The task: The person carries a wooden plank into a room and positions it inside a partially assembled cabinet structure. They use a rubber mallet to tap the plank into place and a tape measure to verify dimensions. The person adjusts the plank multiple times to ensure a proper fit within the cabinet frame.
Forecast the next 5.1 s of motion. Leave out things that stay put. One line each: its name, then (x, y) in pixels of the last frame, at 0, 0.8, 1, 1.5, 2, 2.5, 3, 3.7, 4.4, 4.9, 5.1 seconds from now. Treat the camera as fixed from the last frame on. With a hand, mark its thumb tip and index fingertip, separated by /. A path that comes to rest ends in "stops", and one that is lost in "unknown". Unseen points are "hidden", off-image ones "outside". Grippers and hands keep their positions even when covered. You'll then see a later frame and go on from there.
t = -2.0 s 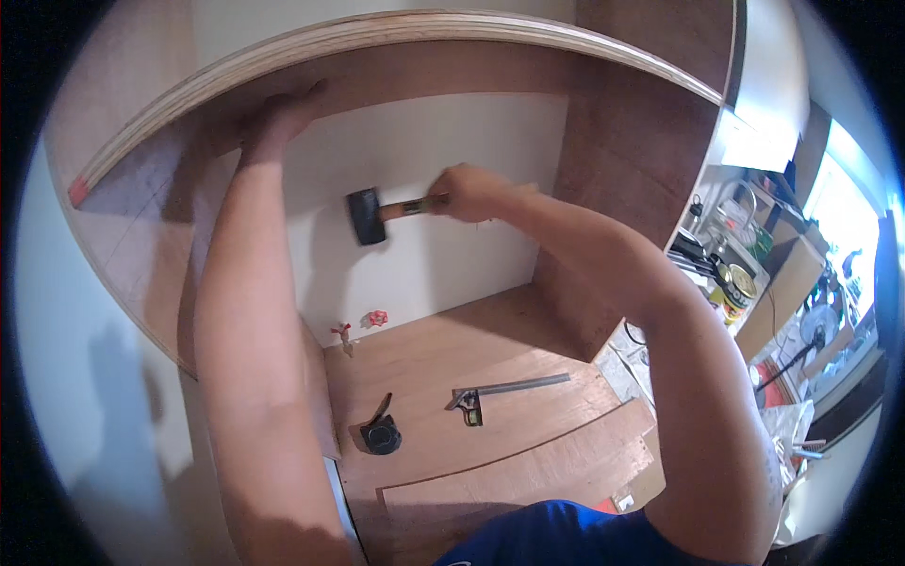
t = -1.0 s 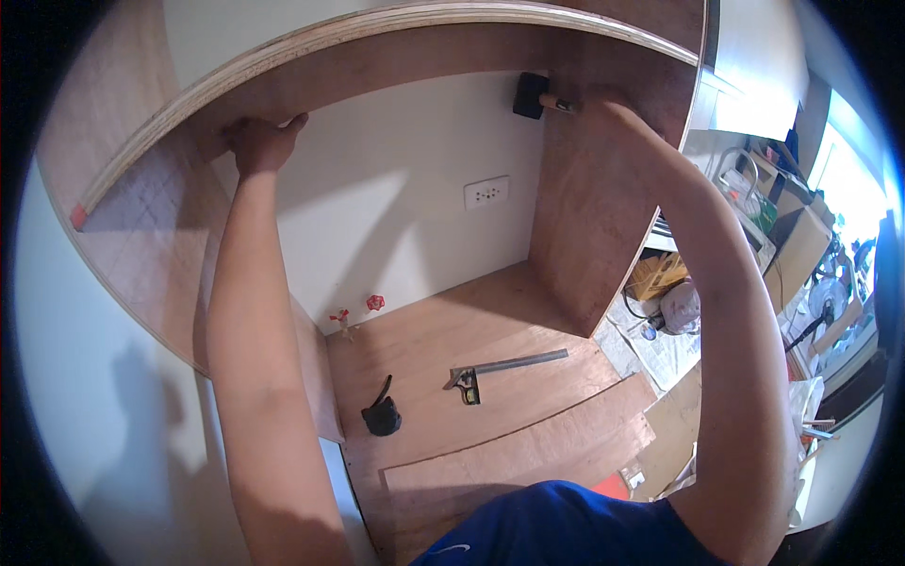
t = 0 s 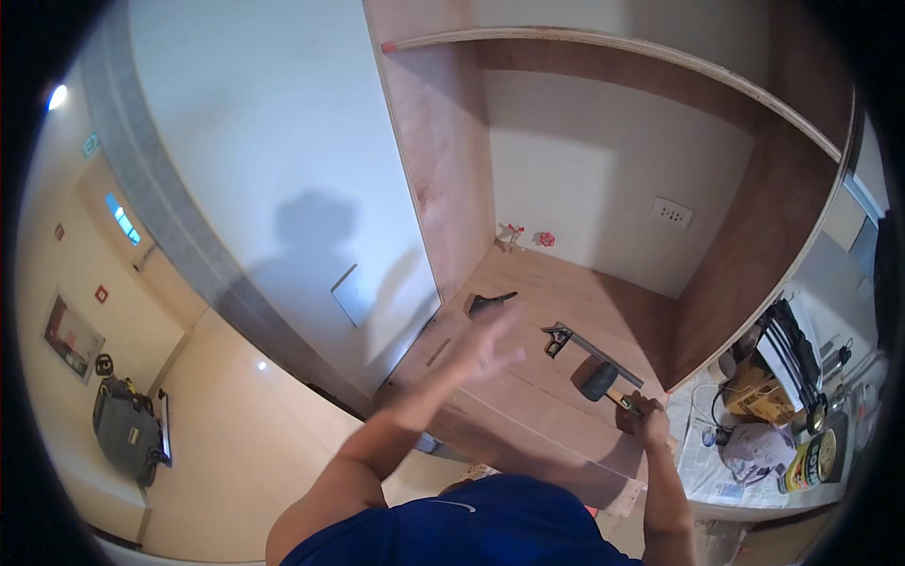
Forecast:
long plywood plank: (530, 410) (530, 410) (530, 410) (530, 410) (530, 410) (538, 419) (548, 415) (608, 306) (599, 110) (597, 96) (597, 96)
left hand: (524, 352)/(520, 310) (388, 53)/(381, 24) (386, 49)/(389, 26) (365, 54)/(386, 25) (440, 188)/(433, 139) (464, 370)/(443, 346) (440, 353)/(436, 354) (426, 268)/(444, 255) (409, 94)/(425, 77) (396, 87)/(413, 71) (394, 89)/(412, 71)
right hand: (627, 416)/(637, 397) (676, 446)/(696, 427) (762, 368)/(786, 338) (851, 184)/(844, 130) (734, 391)/(754, 361) (650, 482)/(661, 482) (656, 480)/(671, 469) (781, 401)/(784, 386) (818, 280)/(815, 262) (816, 246)/(812, 231) (815, 238)/(809, 224)

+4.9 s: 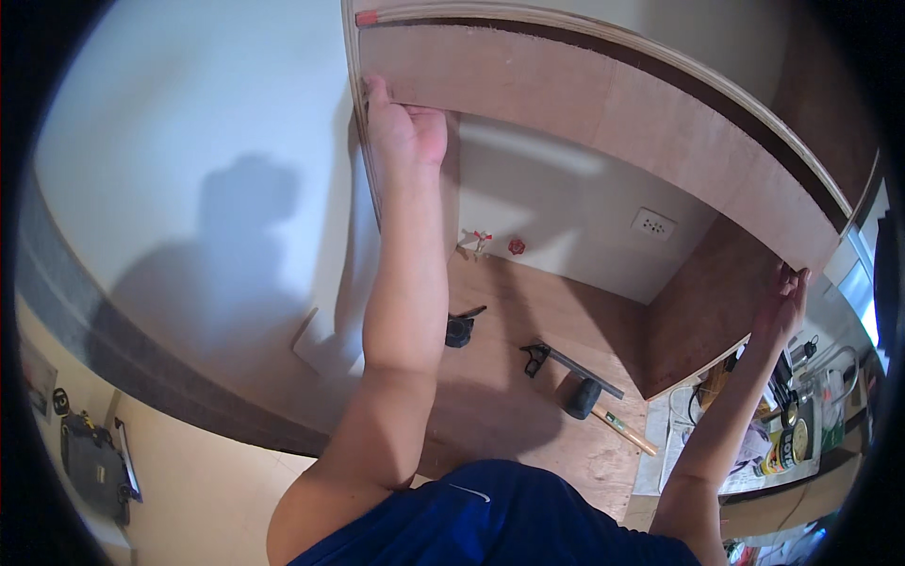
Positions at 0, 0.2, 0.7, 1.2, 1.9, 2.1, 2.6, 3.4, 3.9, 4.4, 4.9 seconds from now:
long plywood plank: (629, 115) (628, 114) (636, 105) (624, 97) (629, 104) (648, 114) (698, 128) (687, 119) (683, 118) (628, 234) (640, 160)
left hand: (366, 76)/(389, 55) (363, 78)/(387, 56) (367, 70)/(389, 47) (387, 60)/(398, 47) (384, 63)/(394, 48) (399, 62)/(412, 45) (366, 60)/(380, 51) (356, 60)/(368, 54) (347, 69)/(370, 57) (325, 155)/(391, 100) (392, 100)/(423, 85)
right hand: (805, 275)/(802, 259) (804, 267)/(799, 252) (806, 256)/(801, 246) (807, 252)/(800, 244) (810, 253)/(800, 242) (798, 266)/(796, 254) (811, 251)/(802, 243) (813, 249)/(802, 247) (807, 238)/(797, 230) (806, 384)/(799, 339) (798, 324)/(791, 303)

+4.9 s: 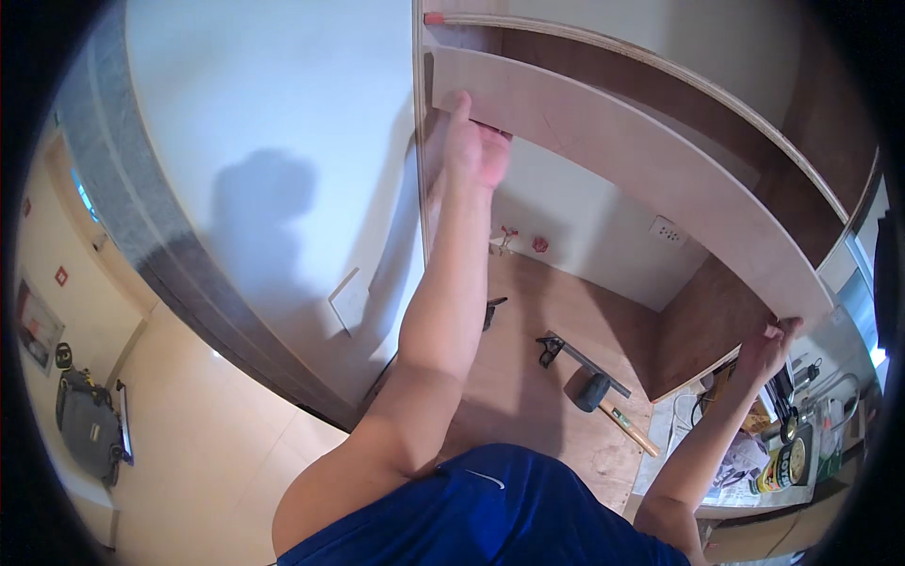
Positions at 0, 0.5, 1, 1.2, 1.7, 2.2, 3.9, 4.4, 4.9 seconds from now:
long plywood plank: (653, 160) (661, 127) (672, 124) (677, 124) (683, 124) (692, 138) (663, 116) (685, 119) (675, 120)
left hand: (449, 95)/(475, 86) (454, 77)/(472, 68) (431, 72)/(454, 65) (425, 69)/(450, 61) (424, 67)/(446, 60) (452, 71)/(475, 68) (420, 68)/(438, 61) stops
right hand: (798, 329)/(791, 310) (805, 265)/(798, 251) (809, 244)/(801, 234) (810, 245)/(804, 236) (813, 248)/(807, 238) (811, 263)/(809, 250) (809, 241)/(797, 231) stops

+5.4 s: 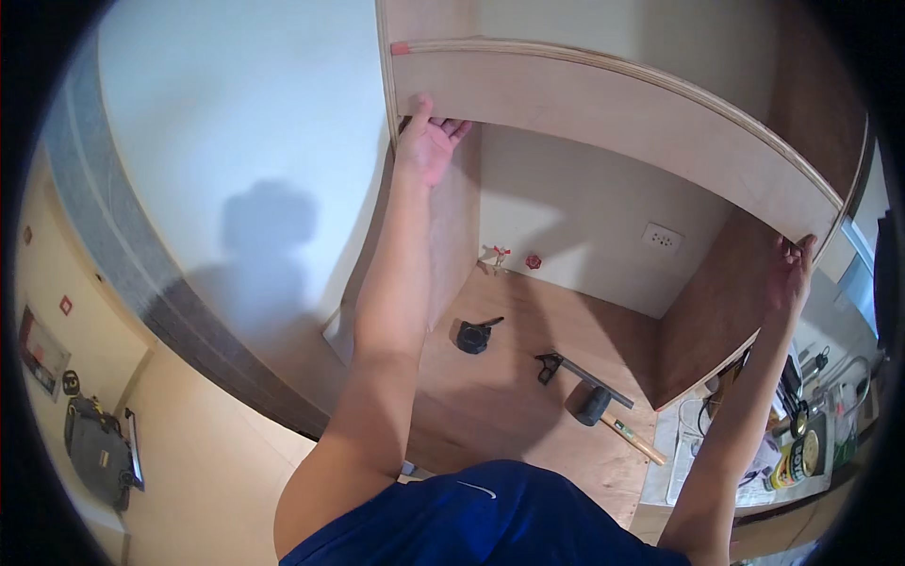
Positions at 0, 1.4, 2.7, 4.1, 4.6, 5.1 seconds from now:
long plywood plank: (639, 125) (632, 118) (664, 120) (663, 126) (650, 125) (645, 127)
left hand: (422, 94)/(442, 88) (418, 94)/(439, 88) (396, 92)/(417, 86) (403, 94)/(421, 91) (401, 103)/(423, 100) (429, 104)/(446, 99)

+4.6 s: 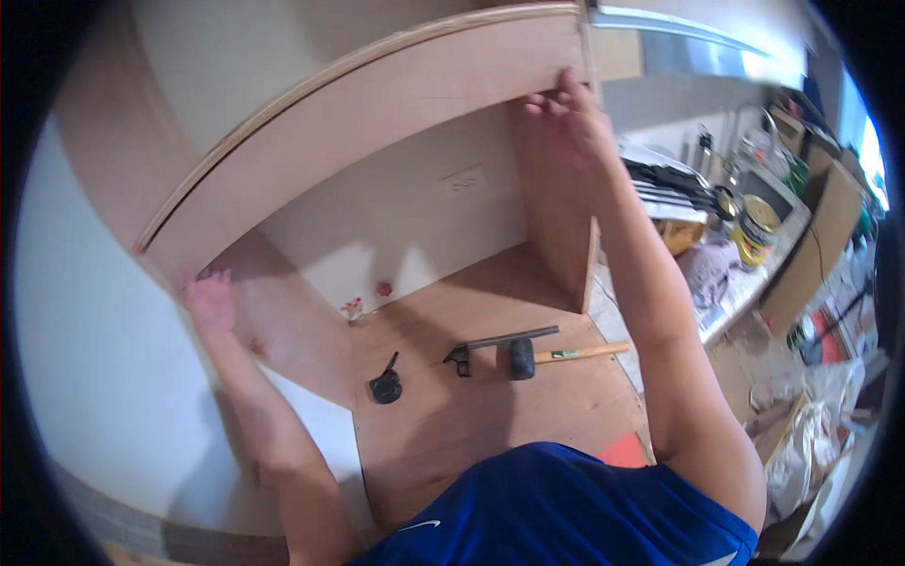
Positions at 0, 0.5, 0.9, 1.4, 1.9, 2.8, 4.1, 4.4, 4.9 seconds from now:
long plywood plank: (337, 125) (349, 124) (401, 270) (439, 357) (545, 361) (516, 417) (512, 435) (521, 436) (520, 440)
left hand: (180, 272)/(194, 252) (188, 263)/(201, 243) (234, 348)/(240, 314) (278, 364)/(285, 366) (300, 404)/(300, 397) (365, 456)/(369, 437) (395, 466)/(413, 465) (414, 468)/(414, 482) (407, 398)/(381, 373)
right hand: (570, 70)/(554, 79) (589, 78)/(574, 81) (625, 246)/(607, 238) (650, 324)/(635, 313) (683, 324)/(670, 322) (651, 358)/(644, 356) (597, 359)/(602, 350) (511, 381)/(510, 362) (510, 452)/(506, 437)

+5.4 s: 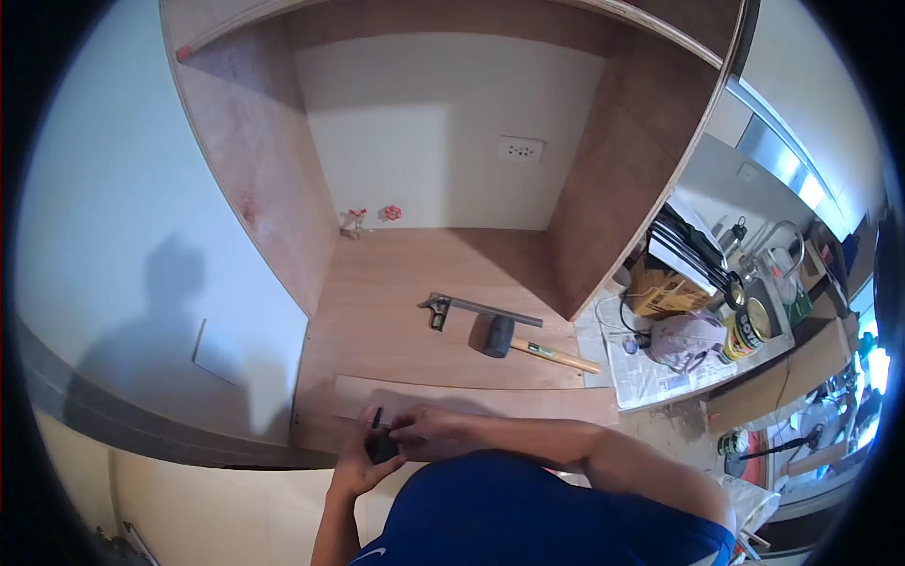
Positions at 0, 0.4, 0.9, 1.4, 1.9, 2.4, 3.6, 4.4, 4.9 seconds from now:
black tape measure with green blade: (380, 446) (361, 498) (366, 493) (367, 494) (368, 495) (367, 492) (397, 243) (397, 117) (394, 114)
left hand: (405, 461)/(373, 406) (369, 487)/(373, 471) (359, 474)/(379, 469) (353, 474)/(381, 475) (352, 476)/(382, 478) (352, 474)/(382, 474) (390, 228)/(402, 214) (385, 100)/(408, 94) (380, 94)/(406, 95)
right hand: (394, 432)/(393, 436) (401, 381)/(410, 382) (393, 378)/(404, 373) (393, 378)/(405, 374) (393, 379)/(404, 376) (393, 382)/(403, 377) (492, 421)/(499, 413) stops

